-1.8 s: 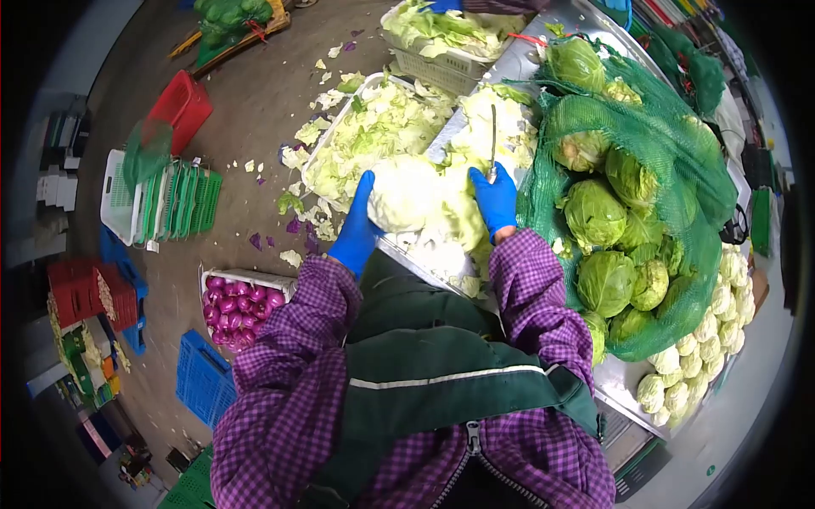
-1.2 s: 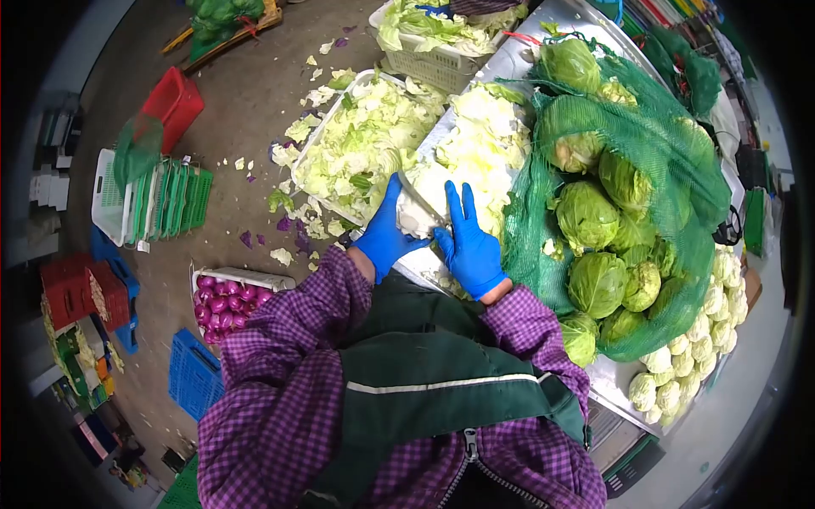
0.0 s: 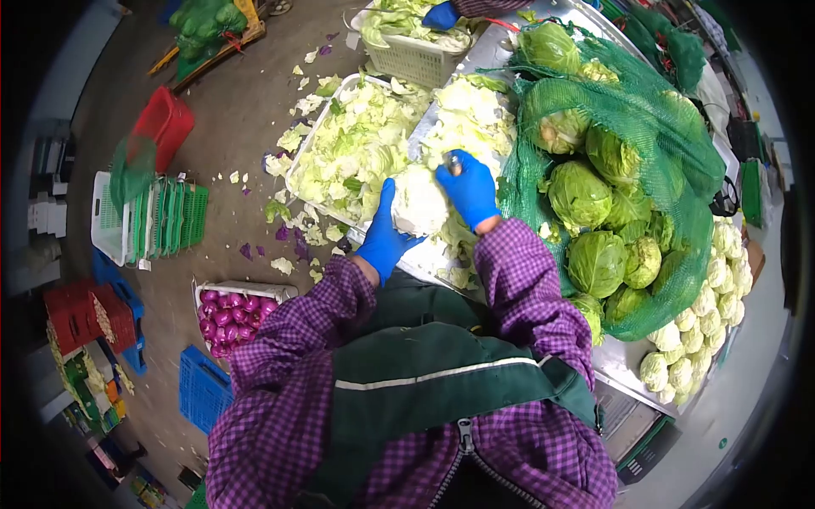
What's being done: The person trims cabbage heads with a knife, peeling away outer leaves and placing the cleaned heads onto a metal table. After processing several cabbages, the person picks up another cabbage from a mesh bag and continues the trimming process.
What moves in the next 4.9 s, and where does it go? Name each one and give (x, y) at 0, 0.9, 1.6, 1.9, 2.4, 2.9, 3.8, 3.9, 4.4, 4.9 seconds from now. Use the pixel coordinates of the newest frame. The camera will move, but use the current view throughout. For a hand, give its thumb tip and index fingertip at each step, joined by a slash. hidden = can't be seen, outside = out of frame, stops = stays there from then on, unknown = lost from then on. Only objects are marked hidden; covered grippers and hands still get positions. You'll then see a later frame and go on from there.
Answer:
pale trimmed cabbage: (419, 201) (329, 207) (425, 184) (419, 178) (415, 205) (389, 215) (439, 172) (443, 176) (447, 179) (450, 193)
curved knife with wooden handle: (455, 163) (432, 114) (461, 163) (430, 186) (486, 136) (425, 171) (475, 176) (482, 184) (464, 184) (471, 175)
left hand: (387, 183)/(414, 188) (295, 204)/(317, 180) (432, 215)/(396, 150) (427, 206)/(403, 142) (408, 243)/(399, 177) (400, 243)/(364, 189) (451, 204)/(412, 141) (456, 207)/(415, 147) (448, 210)/(426, 146) (449, 222)/(434, 157)
right hand: (437, 169)/(446, 160) (408, 144)/(425, 124) (459, 193)/(464, 173) (444, 209)/(453, 167) (484, 150)/(475, 151) (407, 194)/(410, 184) (475, 205)/(483, 188) (480, 215)/(484, 200) (476, 207)/(480, 201) (480, 195)/(482, 194)

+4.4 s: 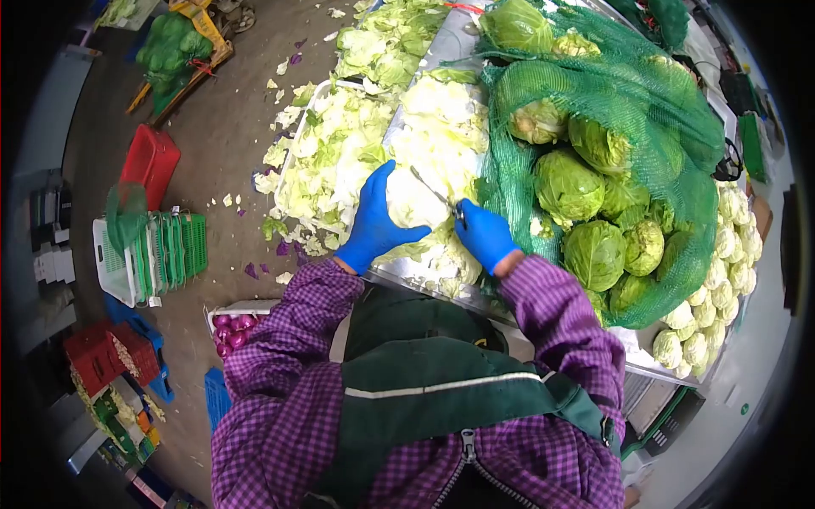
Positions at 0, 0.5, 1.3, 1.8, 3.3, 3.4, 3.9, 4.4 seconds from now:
pale trimmed cabbage: (418, 196) (422, 210) (307, 193) (331, 199) (352, 217) (347, 207) (364, 197) (345, 196)
curved knife with wooden handle: (439, 195) (449, 180) (376, 162) (358, 201) (453, 143) (447, 156) (401, 205) (348, 189)
left hand: (424, 228)/(391, 164) (427, 239)/(400, 176) (267, 208)/(269, 174) (336, 222)/(304, 167) (324, 240)/(321, 198) (315, 224)/(328, 197) (343, 194)/(355, 172) (323, 193)/(329, 177)
right hand: (455, 218)/(459, 210) (460, 200)/(463, 198) (366, 172)/(360, 169) (378, 231)/(377, 163) (424, 175)/(431, 174) (424, 188)/(437, 168) (409, 224)/(418, 170) (367, 205)/(366, 159)

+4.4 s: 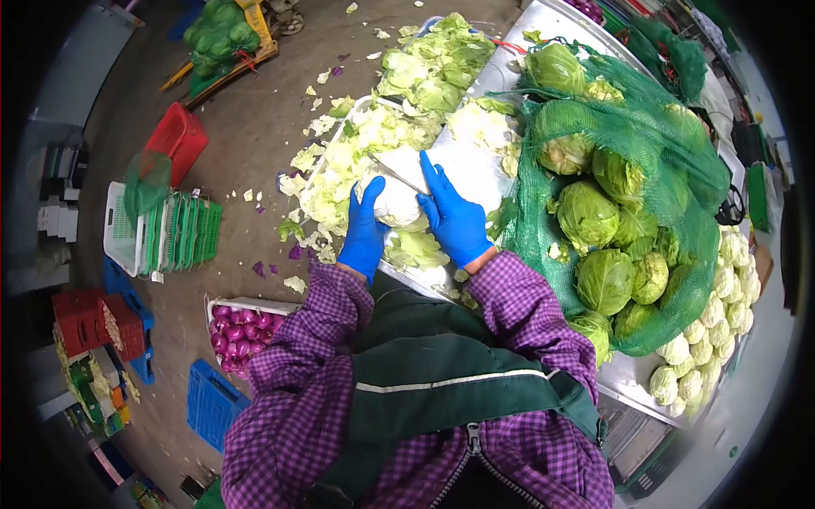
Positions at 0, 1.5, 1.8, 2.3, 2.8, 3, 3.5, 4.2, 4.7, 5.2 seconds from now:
pale trimmed cabbage: (395, 191) (346, 203) (340, 198) (365, 204) (366, 209) (366, 211) (352, 202) (348, 202) (343, 201) (343, 190)
curved knife with wooden handle: (405, 181) (446, 130) (389, 198) (416, 149) (454, 122) (453, 133) (413, 156) (408, 149) (409, 139) (383, 217)
left hand: (377, 183)/(381, 172) (325, 225)/(331, 199) (303, 213)/(331, 185) (307, 204)/(353, 186) (309, 203)/(357, 187) (313, 206)/(359, 187) (331, 229)/(332, 174) (363, 238)/(319, 170) (366, 238)/(315, 177) (298, 193)/(337, 178)
right hand: (419, 199)/(427, 157) (419, 159)/(422, 167) (358, 214)/(374, 158) (387, 188)/(388, 174) (425, 156)/(429, 159) (429, 165)/(434, 167) (384, 196)/(391, 166) (389, 189)/(389, 177) (393, 186)/(396, 184) (413, 242)/(404, 216)

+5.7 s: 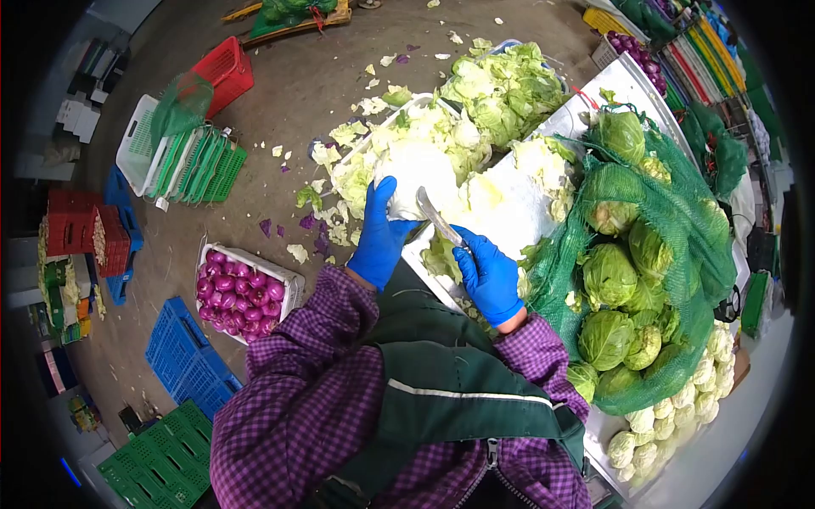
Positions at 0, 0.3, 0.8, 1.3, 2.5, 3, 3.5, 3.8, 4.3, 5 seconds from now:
pale trimmed cabbage: (414, 181) (415, 180) (423, 186) (420, 196) (427, 231) (419, 218) (423, 200) (440, 193) (434, 211) (448, 224)
curved knife with wooden handle: (439, 220) (452, 212) (463, 169) (539, 174) (487, 169) (503, 188) (506, 192) (492, 202) (529, 179) (512, 196)
left hand: (390, 188)/(399, 176) (403, 195)/(400, 176) (419, 211)/(390, 174) (373, 186)/(413, 174) (384, 193)/(427, 200) (378, 183)/(425, 185) (377, 180)/(417, 180) (411, 210)/(409, 176) (411, 218)/(418, 181) (405, 197)/(464, 204)
right hand: (457, 253)/(458, 231) (465, 245)/(464, 230) (444, 207)/(466, 182) (514, 190)/(515, 183) (476, 185)/(468, 170) (480, 201)/(471, 202) (489, 195)/(480, 186) (483, 206)/(466, 191) (496, 188)/(499, 170) (496, 205)/(491, 183)

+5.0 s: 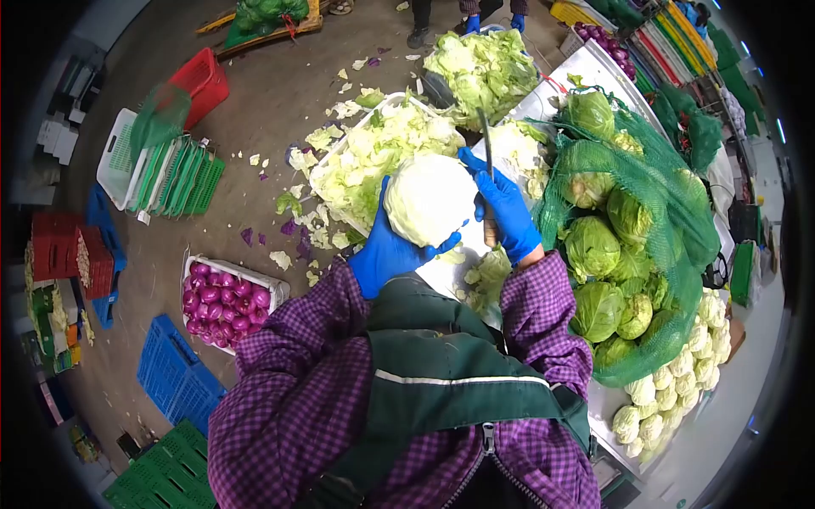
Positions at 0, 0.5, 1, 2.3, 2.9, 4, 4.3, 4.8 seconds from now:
pale trimmed cabbage: (430, 200) (557, 259) (622, 328) (657, 438) (655, 406) hidden hidden hidden
curved knife with wooden handle: (489, 168) (545, 309) (591, 373) (665, 439) (672, 405) (647, 458) (649, 415) (568, 363)
green leafy cabbage: (582, 356) (582, 356) (582, 356) (582, 356) (582, 356) (582, 356) (572, 365) (549, 328)
left hand: (387, 177)/(444, 180) (543, 306)/(545, 287) (587, 355)/(588, 316) (646, 453)/(674, 418) (665, 446)/(686, 410) (607, 404)/(610, 392) (594, 387)/(600, 376) (560, 346)/(550, 321)
right hand: (474, 177)/(468, 158) (588, 263)/(555, 245) (635, 349)/(625, 329) (642, 455)/(667, 427) (655, 419)/(656, 402) (648, 450)/(652, 446) (638, 415)/(644, 404) (559, 371)/(571, 349)

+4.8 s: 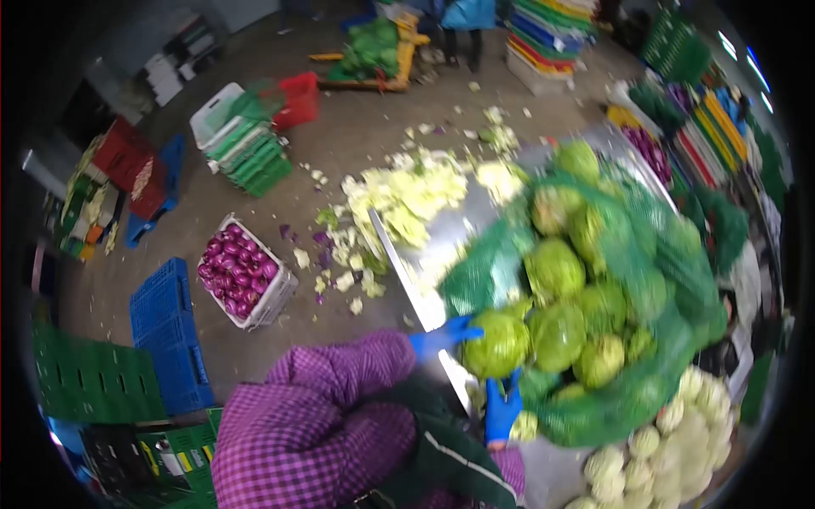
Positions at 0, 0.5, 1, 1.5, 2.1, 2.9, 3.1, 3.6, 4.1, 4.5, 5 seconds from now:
curved knife with wooden handle: (504, 382) (457, 220) (454, 219) (452, 219) (450, 235) (452, 222) (456, 219) (471, 215) (487, 210) hidden hidden
green leafy cabbage: (494, 344) (360, 254) (382, 221) (421, 220) (423, 220) (423, 217) (416, 213) (436, 234) (447, 237) (433, 226) (437, 221)
left hand: (486, 334)/(489, 319) (319, 241)/(357, 226) (342, 192)/(368, 190) (417, 200)/(403, 171) (431, 205)/(426, 180) (432, 194)/(421, 177) (421, 179)/(418, 170) (432, 223)/(435, 188) (438, 213)/(431, 199) (429, 195)/(426, 190) (432, 185)/(429, 189)
right hand: (489, 383)/(513, 369) (443, 235)/(452, 220) (408, 200)/(425, 192) (446, 221)/(458, 206) (437, 240)/(447, 235) (449, 229)/(452, 232) (454, 203)/(454, 202) (461, 178)/(462, 192) (478, 208)/(484, 214) (481, 207)/(485, 207) (491, 236)/(494, 238)

